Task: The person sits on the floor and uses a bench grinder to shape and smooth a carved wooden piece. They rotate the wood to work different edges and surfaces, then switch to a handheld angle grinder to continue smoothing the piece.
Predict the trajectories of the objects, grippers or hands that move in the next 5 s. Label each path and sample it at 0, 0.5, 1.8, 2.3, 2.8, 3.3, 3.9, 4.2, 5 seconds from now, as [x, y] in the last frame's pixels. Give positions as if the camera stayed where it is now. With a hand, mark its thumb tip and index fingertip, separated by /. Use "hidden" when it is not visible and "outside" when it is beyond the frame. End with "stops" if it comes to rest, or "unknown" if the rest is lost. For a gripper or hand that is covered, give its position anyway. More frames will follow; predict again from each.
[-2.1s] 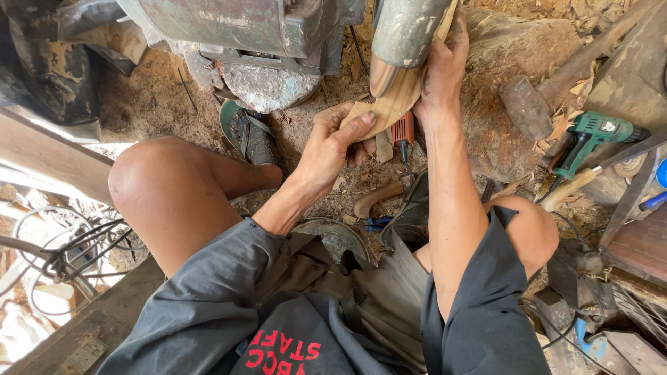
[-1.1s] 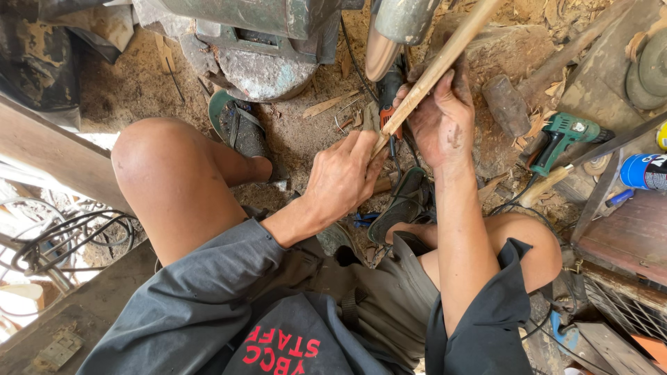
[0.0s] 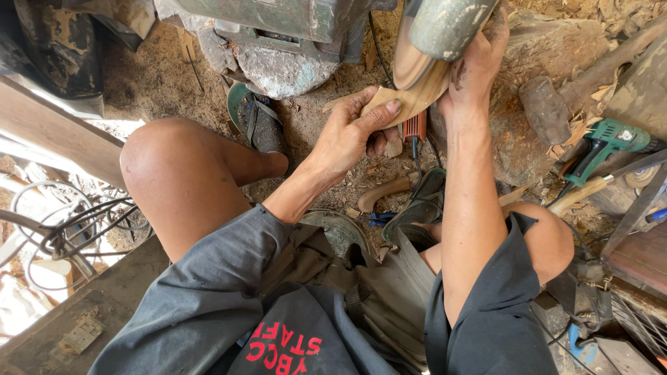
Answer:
carved wooden piece: [429, 83] [430, 79] [434, 68] [477, 88] [473, 88] [459, 78] [435, 80] stops
left hand: [394, 103]/[401, 111] [393, 105]/[397, 114] [377, 161]/[381, 167] [388, 182]/[380, 174] [391, 184]/[379, 175] [403, 146]/[403, 146] [397, 106]/[401, 114] stops
right hand: [462, 24]/[490, 3] [459, 24]/[494, 13] [422, 81]/[439, 50] [505, 87]/[455, 68] [504, 85]/[454, 65] [490, 43]/[489, 16] [481, 1]/outside [484, 2]/outside [485, 3]/outside

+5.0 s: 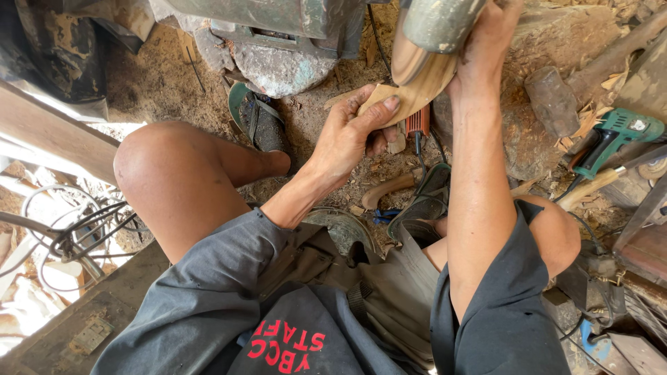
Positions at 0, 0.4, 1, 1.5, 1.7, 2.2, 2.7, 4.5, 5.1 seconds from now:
carved wooden piece: [432, 75] [431, 67] [423, 74] [435, 79] [483, 102] [579, 107] [479, 232] [279, 105] [283, 104]
left hand: [392, 101]/[398, 109] [387, 121]/[391, 127] [376, 162]/[381, 168] [386, 200]/[385, 203] [389, 207]/[381, 200] [390, 189]/[389, 174] [375, 135]/[379, 113] unknown
right hand: outside [460, 13]/outside [426, 56]/[446, 28] [430, 101]/[436, 73] [530, 96]/[468, 94] [583, 108]/[519, 99] [471, 238]/[464, 195] [422, 90]/[428, 64] [418, 89]/[427, 62]

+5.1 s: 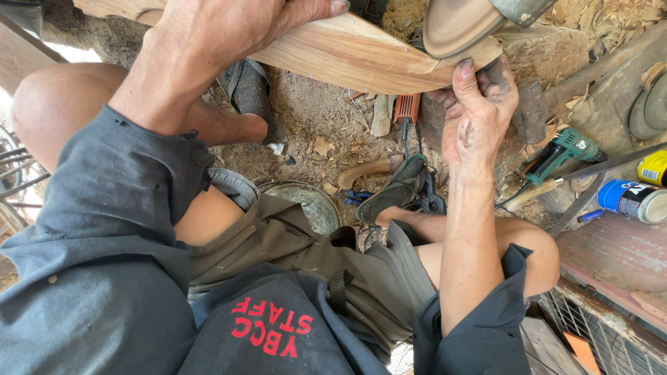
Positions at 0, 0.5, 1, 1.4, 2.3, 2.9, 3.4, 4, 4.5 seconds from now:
carved wooden piece: [311, 46] [312, 47] [305, 64] [306, 41] [305, 25] [314, 27] [317, 29] [388, 185] [368, 170]
right hand: [466, 65]/[472, 41] [466, 66]/[475, 41] [452, 84]/[453, 66] [464, 84]/[467, 65] [465, 65]/[472, 43] [467, 65]/[472, 43] [463, 66]/[465, 44] [513, 66]/[490, 63] [493, 66]/[478, 50]

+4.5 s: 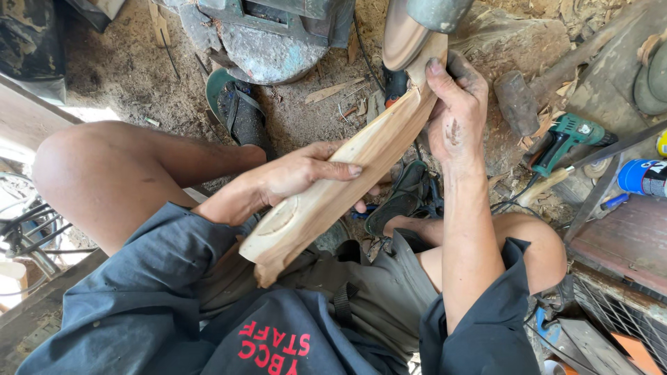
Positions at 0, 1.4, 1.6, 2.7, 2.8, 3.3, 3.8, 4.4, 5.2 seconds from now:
carved wooden piece: [342, 179] [332, 180] [325, 180] [300, 186] [307, 187] [318, 189] [433, 154] [466, 154] [475, 149]
left hand: [359, 171]/[379, 160] [343, 175]/[367, 166] [335, 177]/[360, 167] [313, 188]/[334, 173] [319, 194]/[324, 166] [332, 195]/[335, 174] [451, 156]/[453, 139] [479, 164]/[483, 147] [484, 159]/[488, 137]
right hand: [437, 63]/[424, 51] [413, 72]/[410, 53] [409, 78]/[407, 57] [389, 100]/[384, 75] [392, 107]/[384, 86] [402, 106]/[395, 88] [484, 59]/[481, 36] [456, 84]/[458, 47] [449, 81]/[451, 46]

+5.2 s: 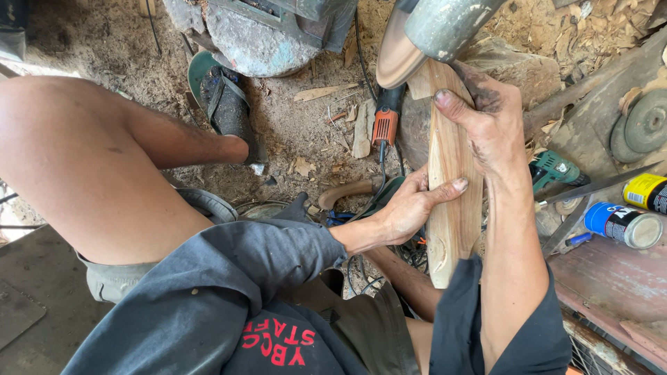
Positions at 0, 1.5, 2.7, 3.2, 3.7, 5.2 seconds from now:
carved wooden piece: [454, 173] [350, 194] [331, 182] [323, 184] [334, 182] [539, 145]
left hand: [462, 184]/[469, 163] [366, 189]/[374, 188] [342, 194]/[334, 161] [344, 180]/[353, 172] [353, 182]/[361, 175] [411, 211]/[418, 202]
right hand: [437, 100]/[444, 65] [407, 103]/[412, 81] [407, 118]/[400, 98] [403, 111]/[402, 94] [413, 114]/[411, 94] [508, 202]/[535, 189]

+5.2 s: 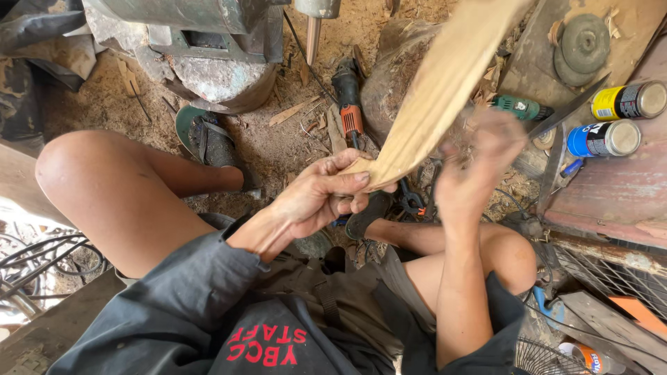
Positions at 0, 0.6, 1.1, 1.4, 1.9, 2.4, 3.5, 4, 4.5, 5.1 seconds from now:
carved wooden piece: [442, 83] [413, 39] [365, 46] [348, 66] [342, 68] [339, 66] [340, 69] [339, 72] stops
left hand: [362, 173]/[372, 167] [365, 145]/[367, 150] [360, 121]/[364, 138] [356, 118]/[363, 127] [379, 136]/[387, 137] [357, 117]/[385, 125] [348, 101]/[363, 96] [346, 91]/[368, 91] [335, 81]/[361, 94] [333, 74]/[357, 96]
right hand: [443, 141]/[458, 121] [400, 68]/[396, 57] [362, 40]/[361, 30] [357, 39]/[355, 25] [349, 37]/[348, 20] [349, 31]/[346, 19] [358, 18]/[356, 16] [363, 9]/[362, 6] [380, 9]/[371, 8] [394, 4]/[383, 9]

